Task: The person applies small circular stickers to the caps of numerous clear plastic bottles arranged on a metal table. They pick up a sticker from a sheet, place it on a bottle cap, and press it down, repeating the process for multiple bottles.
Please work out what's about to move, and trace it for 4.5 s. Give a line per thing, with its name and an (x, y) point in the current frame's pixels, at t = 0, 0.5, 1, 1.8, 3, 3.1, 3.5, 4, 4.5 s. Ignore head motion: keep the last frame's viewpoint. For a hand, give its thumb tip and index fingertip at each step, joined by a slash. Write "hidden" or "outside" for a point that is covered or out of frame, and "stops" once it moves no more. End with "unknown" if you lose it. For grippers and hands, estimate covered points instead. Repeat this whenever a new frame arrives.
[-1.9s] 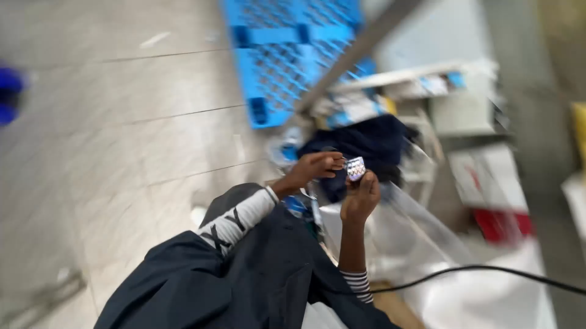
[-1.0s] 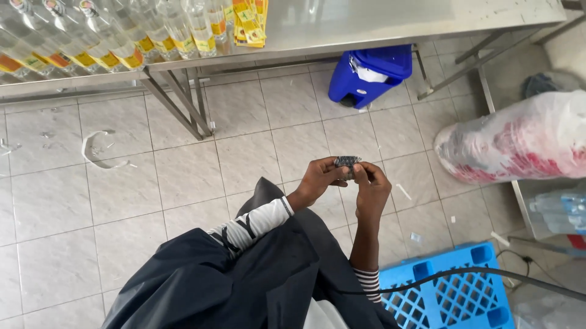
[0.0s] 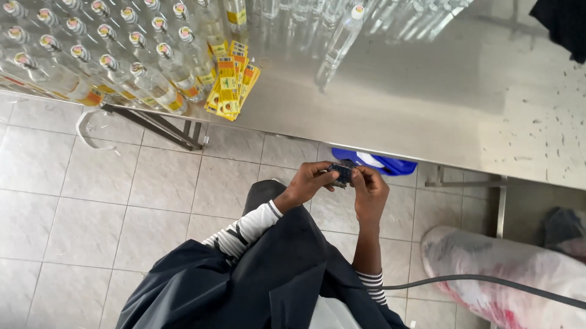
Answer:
stack of patterned cap seals: (342, 173) (327, 113) (293, 106) (242, 84) (257, 50) (265, 48) (278, 51) stops
patterned cap seal: hidden (369, 82) outside outside outside stops
left hand: (337, 173)/(342, 169) (325, 109)/(329, 102) (293, 104)/(291, 101) (239, 82)/(241, 78) (253, 47)/(256, 45) (262, 45)/(265, 43) (276, 50)/(277, 47) (276, 43)/(276, 41) (274, 47)/(272, 44)
right hand: (356, 170)/(355, 169) (371, 82)/(370, 85) outside outside (293, 7)/(296, 4) (272, 36)/(276, 31) (286, 38)/(288, 38) (282, 35)/(286, 32) (295, 33)/(296, 35)

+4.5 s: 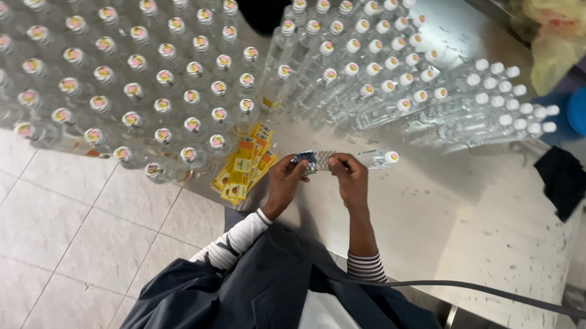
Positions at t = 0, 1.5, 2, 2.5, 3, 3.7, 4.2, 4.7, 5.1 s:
stack of patterned cap seals: (305, 162) (303, 159) (319, 171) (313, 170) (312, 170) (309, 170) (311, 170) (324, 175) (323, 173)
patterned cap seal: (323, 161) (404, 104) stops
patterned cap seal: hidden hidden (332, 169) (409, 163) (404, 160) (391, 157) stops
left hand: (306, 161)/(305, 154) (304, 158)/(303, 151) (319, 169)/(320, 163) (313, 169)/(314, 164) (312, 169)/(313, 163) (310, 168)/(311, 162) (312, 169)/(313, 163) (324, 174)/(326, 168) (322, 172)/(323, 166)
right hand: (332, 159)/(331, 158) (402, 115)/(426, 104) (339, 166)/(338, 163) (417, 161)/(412, 164) (415, 156)/(405, 163) (384, 156)/(401, 155) (382, 156)/(398, 154) (339, 179)/(349, 172) (341, 171)/(342, 171)

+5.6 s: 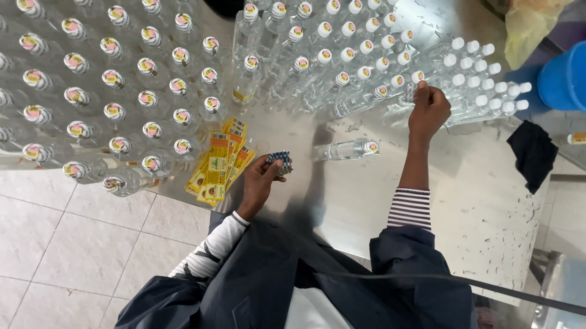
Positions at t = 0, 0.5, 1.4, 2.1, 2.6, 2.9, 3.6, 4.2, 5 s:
stack of patterned cap seals: (280, 163) (274, 158) (289, 153) (307, 153) (299, 152) (287, 153) (284, 150) (285, 151) (299, 166)
clear bottle with stickered cap: (396, 95) (396, 95) (396, 95) (396, 95) (396, 95) (396, 95) (396, 95) (396, 95) (393, 83)
patterned cap seal: (411, 92) (408, 86) (396, 82) (396, 82) (396, 82) (396, 82) (396, 82) (396, 82) hidden
patterned cap seal: hidden hidden hidden hidden (385, 125) (423, 90) (415, 79) (419, 78) (419, 68)
left hand: (280, 160)/(282, 153) (275, 156)/(276, 150) (288, 153)/(288, 146) (306, 152)/(308, 146) (298, 151)/(300, 146) (286, 151)/(287, 147) (282, 149)/(283, 145) (284, 148)/(284, 143) (299, 166)/(297, 158)
right hand: (425, 81)/(418, 93) (422, 78)/(415, 86) (402, 99)/(418, 93) (316, 156)/(322, 151) (388, 128)/(397, 120) (433, 84)/(430, 86) (424, 75)/(427, 78) (411, 77)/(422, 74) (397, 66)/(420, 57)

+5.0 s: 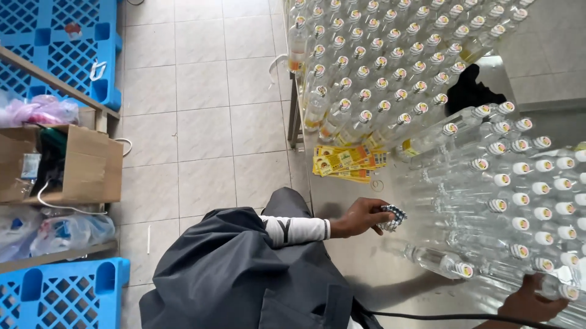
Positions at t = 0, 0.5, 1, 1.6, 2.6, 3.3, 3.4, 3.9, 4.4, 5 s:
stack of patterned cap seals: (392, 218) (409, 253) (413, 284) (381, 227) (376, 202) (395, 209) (409, 216) (416, 228) (375, 203) (348, 208)
clear bottle with stickered cap: (522, 277) (486, 279) stops
patterned cap seal: (563, 291) (527, 297) stops
patterned cap seal: hidden hidden hidden hidden hidden hidden hidden (446, 242) outside (577, 248)
left hand: (394, 216)/(395, 214) (409, 252)/(412, 249) (413, 283)/(417, 278) (384, 226)/(382, 227) (379, 199)/(379, 198) (398, 206)/(398, 205) (410, 213)/(413, 211) (417, 225)/(421, 223) (377, 200)/(377, 199) (350, 204)/(349, 205)
right hand: (538, 272)/(571, 290) (499, 325)/(516, 328) (427, 295)/(425, 294) outside (578, 271)/(573, 274) (574, 262)/(583, 269) (492, 243)/(495, 246) (456, 244)/(455, 245) outside outside/(583, 257)

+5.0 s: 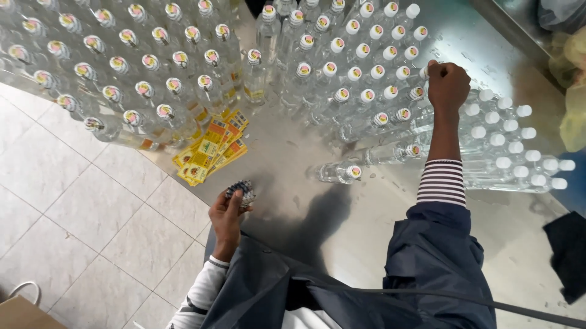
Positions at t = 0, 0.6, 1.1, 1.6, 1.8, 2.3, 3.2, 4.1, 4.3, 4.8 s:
stack of patterned cap seals: (241, 195) (228, 191) (229, 189) (245, 189) (250, 181) (294, 157) (283, 125) (282, 130) (277, 131) (272, 128)
patterned cap seal: hidden hidden hidden hidden hidden hidden hidden (352, 111) (422, 84) (422, 87)
left hand: (238, 191)/(241, 189) (226, 190)/(228, 184) (227, 188)/(229, 182) (243, 188)/(243, 183) (247, 180)/(248, 175) (292, 154)/(298, 148) (282, 125)/(288, 118) (281, 128)/(286, 122) (276, 128)/(281, 127) (270, 125)/(276, 124)
right hand: (433, 62)/(433, 77) (419, 64)/(433, 58) (416, 67)/(433, 53) (419, 78)/(429, 61) (418, 77)/(429, 66) (309, 164)/(322, 153) (294, 118)/(296, 123) (354, 108)/(360, 111) (431, 78)/(424, 91) (427, 83)/(432, 103)

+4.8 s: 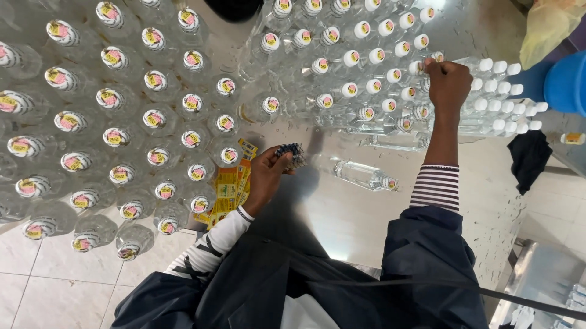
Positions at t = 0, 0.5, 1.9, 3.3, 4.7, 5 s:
stack of patterned cap seals: (291, 155) (289, 156) (280, 156) (304, 157) (299, 159) (299, 160)
left hand: (290, 155)/(292, 148) (286, 155)/(289, 146) (281, 153)/(283, 144) (304, 157)/(306, 147) (298, 158)/(300, 149) (299, 159)/(301, 150)
right hand: (428, 60)/(438, 85) (406, 73)/(425, 67) (417, 68)/(414, 76) (324, 156)/(334, 145) (429, 84)/(426, 91) (431, 82)/(428, 87)

